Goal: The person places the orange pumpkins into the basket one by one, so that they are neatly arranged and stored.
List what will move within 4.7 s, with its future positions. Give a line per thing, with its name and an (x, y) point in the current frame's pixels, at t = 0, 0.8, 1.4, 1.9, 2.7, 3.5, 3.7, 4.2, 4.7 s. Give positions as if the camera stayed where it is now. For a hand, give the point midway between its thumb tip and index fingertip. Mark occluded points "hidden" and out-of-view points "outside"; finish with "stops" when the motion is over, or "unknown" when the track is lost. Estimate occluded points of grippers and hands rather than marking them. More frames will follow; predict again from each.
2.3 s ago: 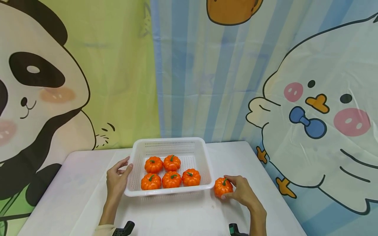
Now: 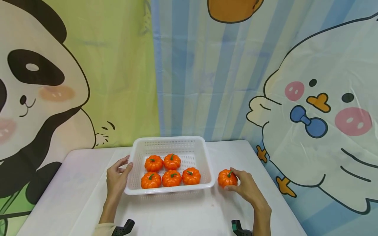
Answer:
small orange pumpkin: (227, 179) (230, 179) (232, 178) (231, 177) (229, 174) (225, 169) (223, 168) (219, 164) (217, 160)
right hand: (226, 179) (229, 180) (231, 179) (230, 177) (228, 174) (225, 169) (223, 168) (220, 164) (217, 160)

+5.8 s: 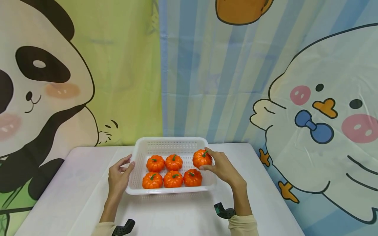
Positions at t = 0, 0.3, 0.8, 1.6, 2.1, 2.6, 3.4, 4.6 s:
small orange pumpkin: (202, 159) (200, 158) (198, 157) (195, 157) (193, 158) (193, 159) (192, 162) (192, 162)
right hand: (201, 159) (199, 157) (195, 156) (192, 158) (191, 159) (190, 159) (190, 163) (190, 159)

